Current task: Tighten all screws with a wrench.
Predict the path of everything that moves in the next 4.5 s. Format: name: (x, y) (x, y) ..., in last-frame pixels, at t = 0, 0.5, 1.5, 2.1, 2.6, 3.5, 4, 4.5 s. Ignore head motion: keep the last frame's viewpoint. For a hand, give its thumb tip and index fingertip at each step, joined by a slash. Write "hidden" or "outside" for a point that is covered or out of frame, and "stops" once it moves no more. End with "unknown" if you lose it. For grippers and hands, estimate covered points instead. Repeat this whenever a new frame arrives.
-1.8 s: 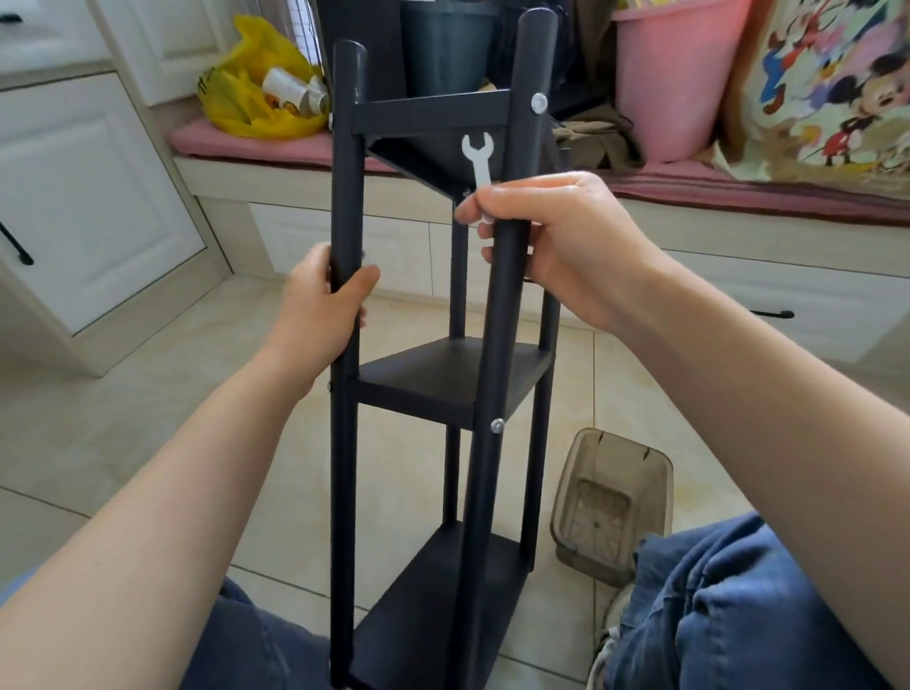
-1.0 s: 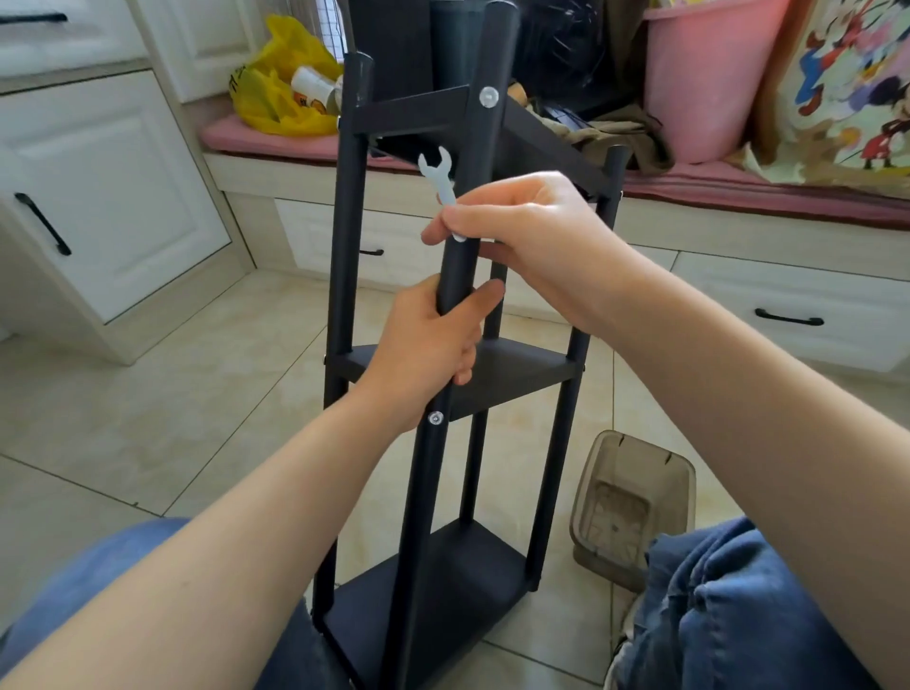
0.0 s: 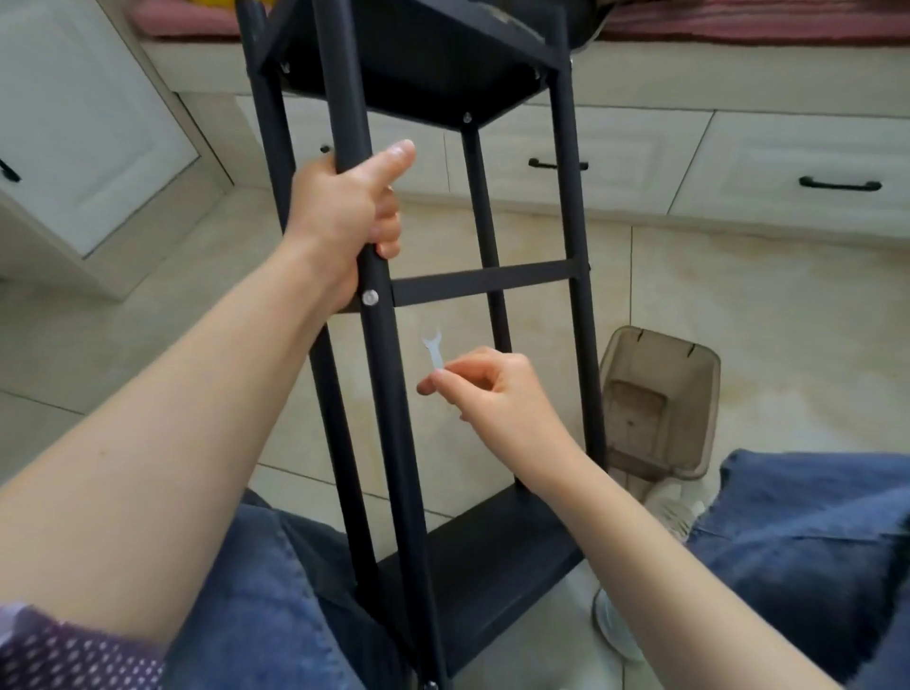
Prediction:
black three-tier storage rack: (448, 285) (448, 294) (451, 300) (457, 299) (460, 301) (468, 303) stops
small silver wrench: (437, 359) (416, 339) (402, 327) (407, 335) (410, 340) (406, 328) (410, 336) (413, 344)
left hand: (413, 146)/(379, 174) (413, 167)/(385, 192) (407, 166)/(379, 196) (410, 164)/(380, 195) (413, 165)/(385, 196) (427, 165)/(393, 197) stops
right hand: (430, 374)/(416, 390) (418, 356)/(403, 378) (407, 339)/(409, 372) (384, 328)/(391, 359) (412, 356)/(408, 379) (405, 338)/(401, 367) (400, 324)/(396, 348) (413, 364)/(412, 391)

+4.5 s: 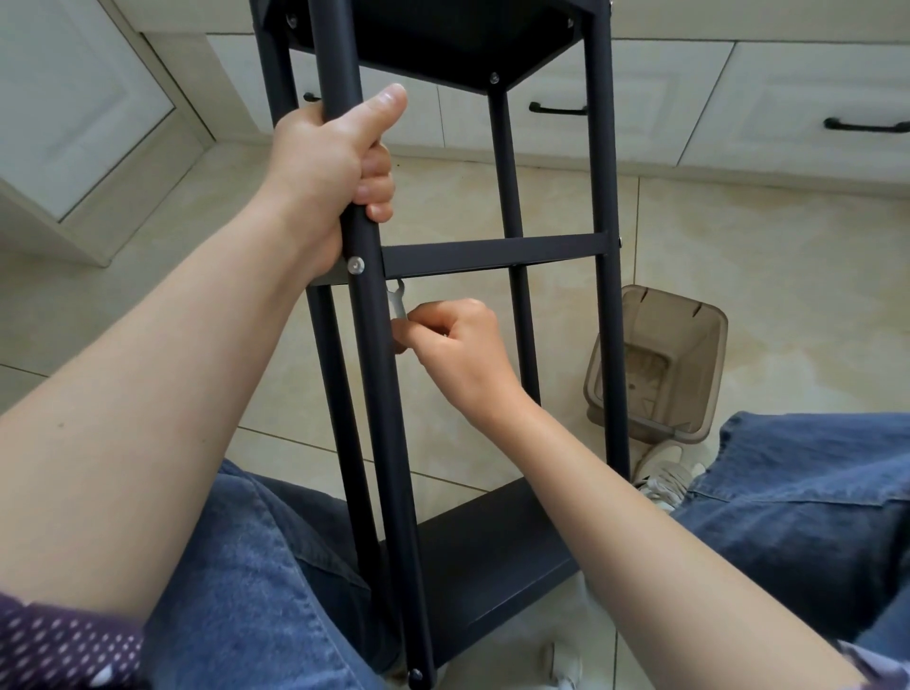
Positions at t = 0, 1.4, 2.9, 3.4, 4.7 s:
black three-tier storage rack: (455, 258) (460, 256) (464, 260) (466, 257) (453, 196)
small silver wrench: (398, 304) hidden (662, 343) (663, 364) (622, 401)
left hand: (406, 94)/(365, 134) (408, 90)/(367, 133) (408, 87)/(367, 130) (409, 93)/(365, 132) (348, 37)/(336, 75)
right hand: (398, 326)/(398, 356) (382, 282)/(374, 301) (651, 349)/(645, 374) (649, 381)/(652, 399) (605, 171)/(618, 144)

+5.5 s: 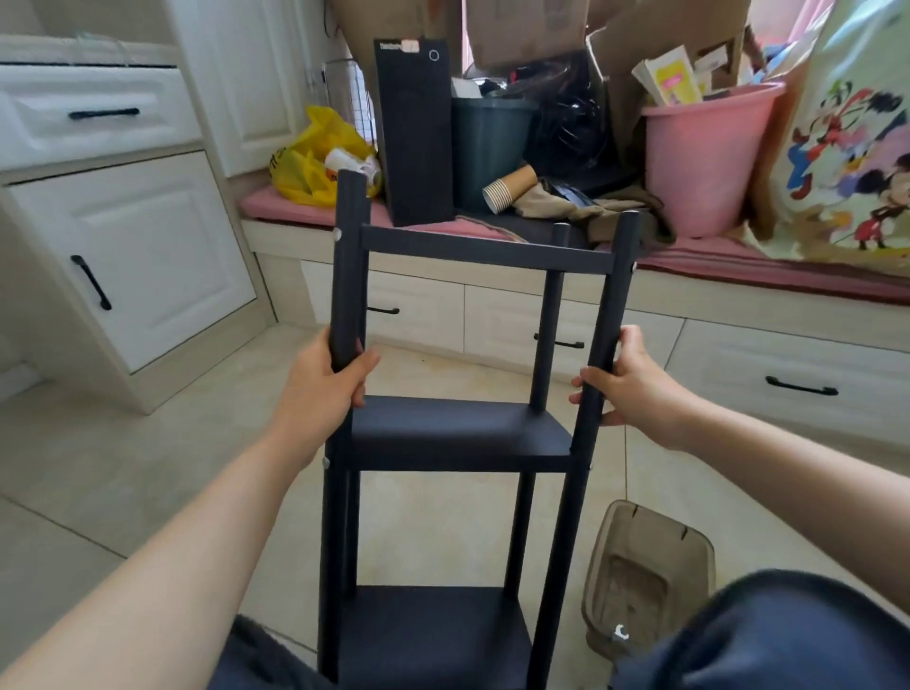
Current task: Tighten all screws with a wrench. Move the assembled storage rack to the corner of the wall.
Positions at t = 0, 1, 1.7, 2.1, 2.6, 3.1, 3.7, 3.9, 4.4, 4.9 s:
black three-tier storage rack: (455, 434) (477, 221) outside outside hidden hidden hidden hidden outside outside
left hand: (373, 346)/(363, 355) (405, 172)/(400, 182) outside outside outside unknown
right hand: (581, 367)/(594, 338) (564, 183)/(567, 168) outside outside unknown

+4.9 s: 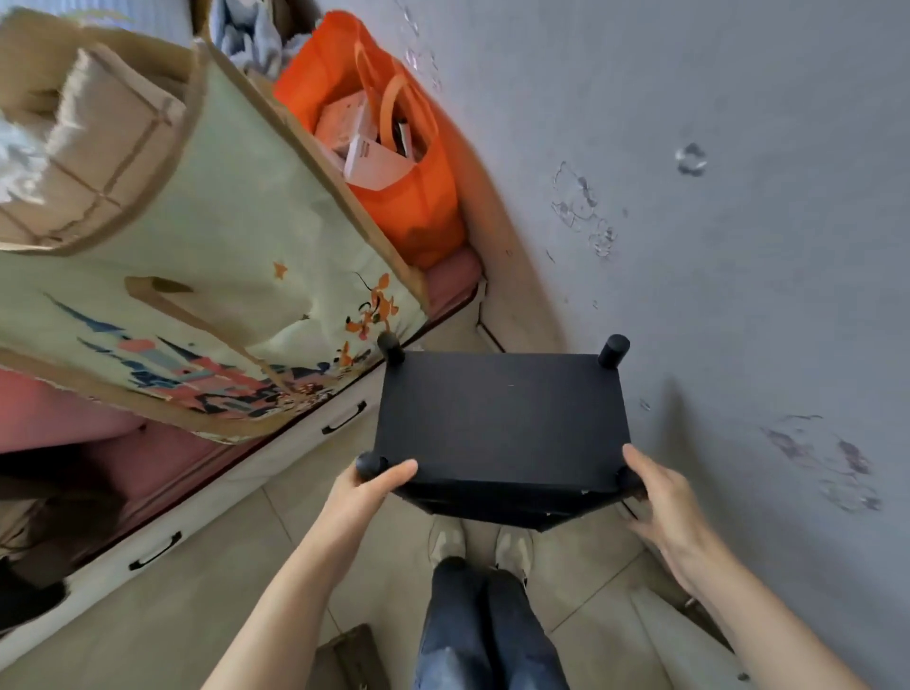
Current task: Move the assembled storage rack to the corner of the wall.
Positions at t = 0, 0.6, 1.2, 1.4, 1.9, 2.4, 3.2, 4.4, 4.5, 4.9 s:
black three-tier storage rack: (500, 434) (505, 431) (501, 419) (494, 417) (496, 416) (519, 385) (508, 358) (513, 346) (512, 346) (519, 350)
left hand: (418, 461)/(407, 452) (412, 466)/(421, 457) (428, 419)/(395, 405) (433, 436)/(373, 409) (490, 441)/(454, 429) (501, 396)/(471, 371) (495, 381)/(476, 359) (482, 277)/(449, 258) (489, 274)/(449, 257) (505, 278)/(477, 273)
right hand: (617, 440)/(598, 447) (594, 495)/(583, 490) (585, 456)/(579, 436) (548, 404)/(545, 379) (505, 393)/(512, 357) (550, 369)/(563, 345) (537, 342)/(557, 328) (589, 369)/(587, 388) (581, 363)/(574, 380) (565, 386)/(570, 381)

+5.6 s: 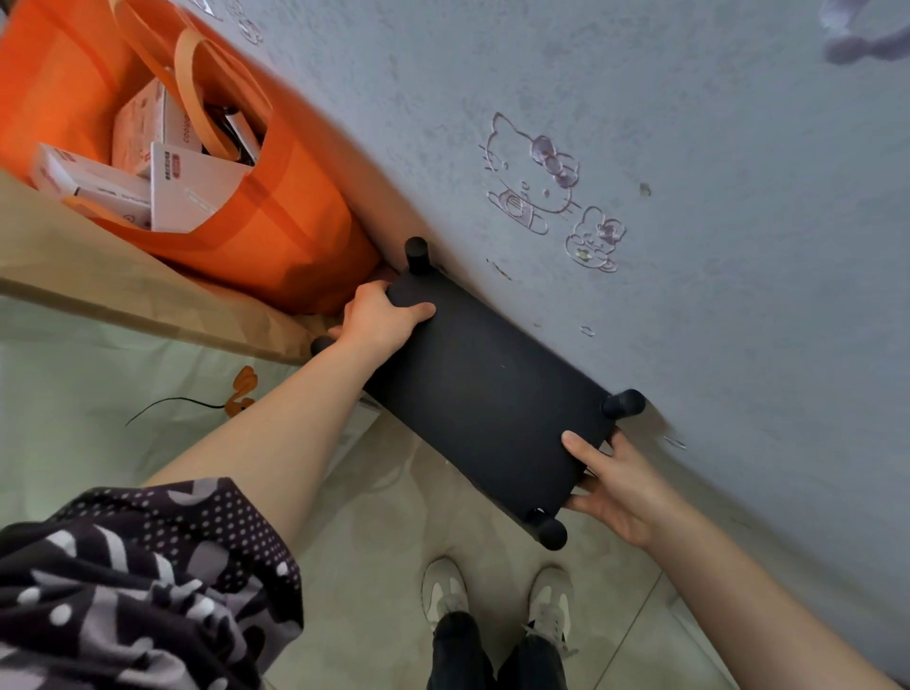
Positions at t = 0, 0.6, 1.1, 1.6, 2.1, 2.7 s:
left hand: (436, 298)/(407, 298) (423, 302)/(375, 286) (388, 416)/(363, 425) (411, 388)/(382, 373) (408, 397)/(406, 400) (409, 410)/(422, 419)
right hand: (560, 440)/(570, 416) (566, 439)/(565, 429) (597, 384)/(588, 410) (603, 391)/(597, 404) (601, 406)/(599, 405) (601, 414)/(604, 413)

